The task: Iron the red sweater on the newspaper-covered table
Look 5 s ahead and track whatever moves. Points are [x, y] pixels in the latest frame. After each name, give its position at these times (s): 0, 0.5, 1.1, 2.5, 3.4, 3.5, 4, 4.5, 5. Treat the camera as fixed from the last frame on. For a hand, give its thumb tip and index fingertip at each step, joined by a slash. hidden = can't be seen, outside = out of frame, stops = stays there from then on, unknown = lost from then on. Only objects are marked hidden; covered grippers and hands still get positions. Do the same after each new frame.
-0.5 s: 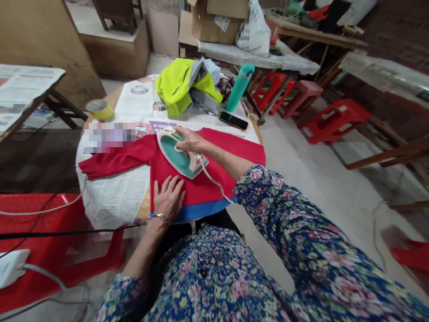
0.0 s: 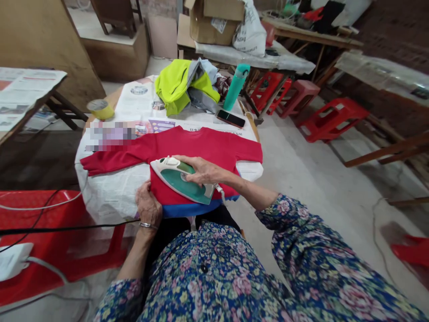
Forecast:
teal and white iron: [183, 179] [173, 191] [209, 176] [197, 179] [210, 185] [208, 173] [203, 175] [202, 162] [205, 163]
left hand: [151, 193]/[151, 181] [153, 192]/[138, 178] [150, 199]/[142, 179] [172, 186]/[171, 193] [173, 184]/[168, 183] [172, 172]/[169, 171] [182, 130]/[176, 126] [176, 125]/[172, 124] [198, 128]/[197, 123]
right hand: [184, 179]/[166, 161] [167, 191]/[150, 170] [211, 175]/[199, 154] [198, 178]/[181, 160] [211, 184]/[195, 165] [209, 171]/[196, 152] [203, 175]/[190, 157] [201, 162]/[190, 145] [207, 168]/[192, 149]

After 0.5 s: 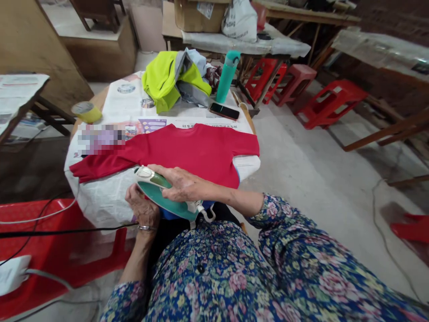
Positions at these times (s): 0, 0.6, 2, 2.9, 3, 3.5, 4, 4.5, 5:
teal and white iron: [168, 192] [204, 174] [192, 178] [206, 183] [202, 171] [198, 173] [196, 160] [199, 161] [200, 155]
red sweater with blue hem: [188, 163] [188, 163] [188, 163] [188, 163] [188, 163] [188, 163] [180, 163] [181, 158] [185, 147]
left hand: [149, 195]/[132, 182] [147, 201]/[137, 183] [168, 187]/[167, 194] [169, 184]/[163, 184] [167, 173]/[163, 172] [174, 128]/[168, 125] [168, 124]/[164, 123] [191, 124]/[189, 120] [192, 113]/[192, 112]
right hand: [161, 193]/[142, 174] [205, 172]/[193, 152] [192, 177]/[174, 160] [206, 182]/[189, 164] [203, 169]/[189, 150] [198, 174]/[183, 156] [195, 161]/[182, 143] [202, 166]/[184, 147] [201, 162]/[184, 144]

